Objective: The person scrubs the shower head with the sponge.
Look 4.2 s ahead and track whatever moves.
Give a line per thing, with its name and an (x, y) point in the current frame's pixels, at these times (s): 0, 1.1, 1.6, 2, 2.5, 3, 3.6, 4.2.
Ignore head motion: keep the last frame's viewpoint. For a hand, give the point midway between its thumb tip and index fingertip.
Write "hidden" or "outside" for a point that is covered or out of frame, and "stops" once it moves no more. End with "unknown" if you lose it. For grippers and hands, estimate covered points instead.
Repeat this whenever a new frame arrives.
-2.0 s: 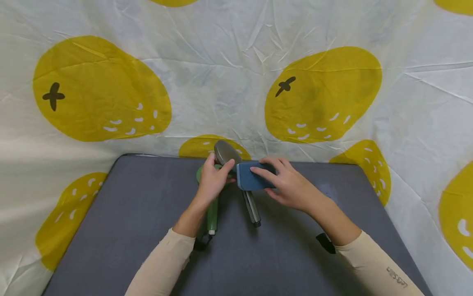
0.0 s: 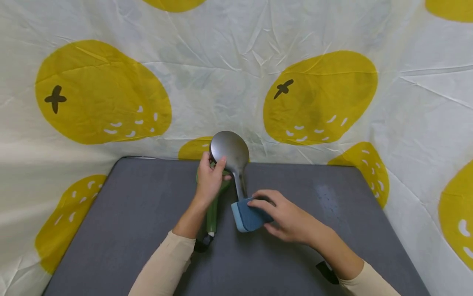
silver shower head: (235, 166) (233, 161) (226, 159) (234, 160) (232, 159) (235, 161) (235, 162) (238, 168)
blue sponge: (250, 215) (249, 182) (250, 213) (251, 193) (251, 189) (257, 201) (252, 191) (252, 192)
left hand: (227, 157) (223, 152) (215, 150) (220, 150) (218, 150) (221, 151) (222, 152) (229, 157)
right hand: (261, 215) (261, 184) (260, 212) (260, 194) (260, 191) (266, 202) (258, 197) (259, 197)

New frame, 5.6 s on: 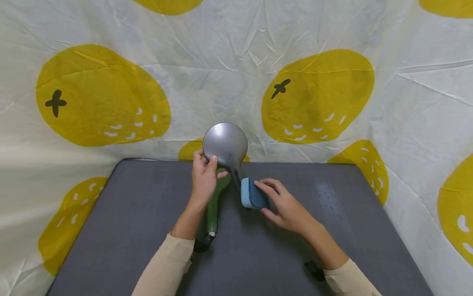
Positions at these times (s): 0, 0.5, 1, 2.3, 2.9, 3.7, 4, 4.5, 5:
silver shower head: (231, 160) (235, 165) (230, 167) (226, 162) (227, 161) (242, 176) (247, 172) (251, 169) (253, 173)
blue sponge: (254, 194) (254, 182) (269, 184) (274, 185) (275, 187) (252, 168) (246, 166) (245, 168) (247, 157)
left hand: (216, 152) (221, 154) (215, 155) (232, 160) (234, 166) (252, 178) (255, 177) (254, 177) (260, 180)
right hand: (263, 198) (264, 186) (279, 185) (284, 188) (283, 191) (261, 173) (253, 171) (251, 175) (253, 163)

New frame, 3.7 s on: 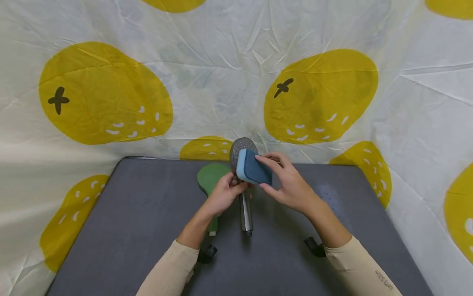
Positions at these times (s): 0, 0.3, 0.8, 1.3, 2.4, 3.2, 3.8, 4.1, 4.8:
silver shower head: (244, 176) (249, 171) (253, 169) (254, 172) (251, 167) (252, 161) (252, 166) stops
blue sponge: (253, 168) (248, 165) (247, 167) (249, 156) (257, 153) (255, 157) (262, 138) (267, 133) (258, 166)
right hand: (263, 173) (255, 171) (253, 174) (255, 162) (262, 161) (261, 165) (267, 143) (272, 138) (265, 173)

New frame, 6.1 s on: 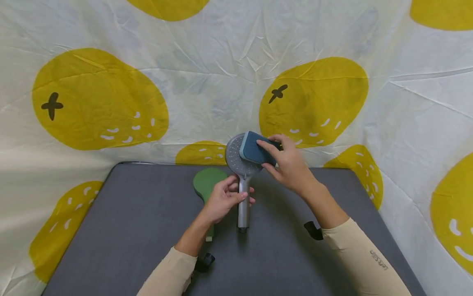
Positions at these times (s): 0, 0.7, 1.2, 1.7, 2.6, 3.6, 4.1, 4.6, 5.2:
blue sponge: (259, 149) (246, 172) (249, 139) (242, 158) (262, 148) (254, 179) (261, 157) (256, 171) (259, 165)
right hand: (264, 154) (252, 176) (252, 143) (247, 164) (267, 154) (261, 186) (267, 163) (263, 178) (264, 171)

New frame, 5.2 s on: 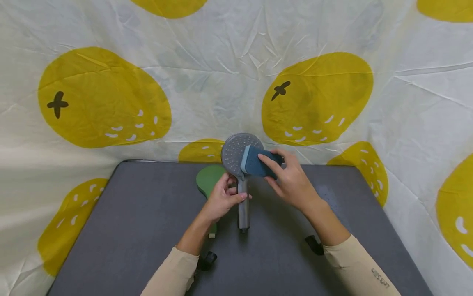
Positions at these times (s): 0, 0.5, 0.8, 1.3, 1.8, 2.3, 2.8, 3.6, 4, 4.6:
blue sponge: (261, 162) (260, 165) (257, 176) (259, 168) (252, 166) (250, 169) (260, 156) (264, 147) (262, 147) (256, 166)
right hand: (266, 169) (266, 172) (263, 183) (264, 175) (258, 173) (256, 175) (266, 163) (269, 153) (268, 155) (263, 174)

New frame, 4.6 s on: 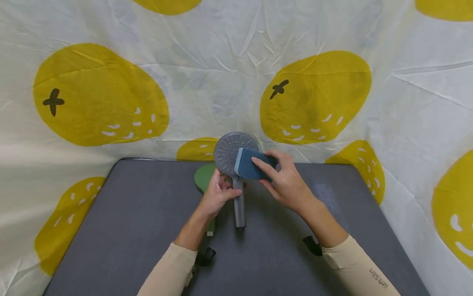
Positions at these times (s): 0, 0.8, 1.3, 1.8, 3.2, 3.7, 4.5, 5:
silver shower head: (236, 169) (227, 171) (227, 173) (228, 170) (223, 164) (231, 167) (222, 164) (229, 165)
blue sponge: (254, 164) (271, 174) (281, 178) (274, 181) (241, 208) (241, 188) (241, 213) (242, 182)
left hand: (240, 174) (229, 168) (228, 167) (221, 159) (222, 153) (229, 157) (219, 154) (222, 152)
right hand: (261, 172) (278, 180) (288, 184) (281, 188) (251, 210) (248, 191) (250, 216) (250, 187)

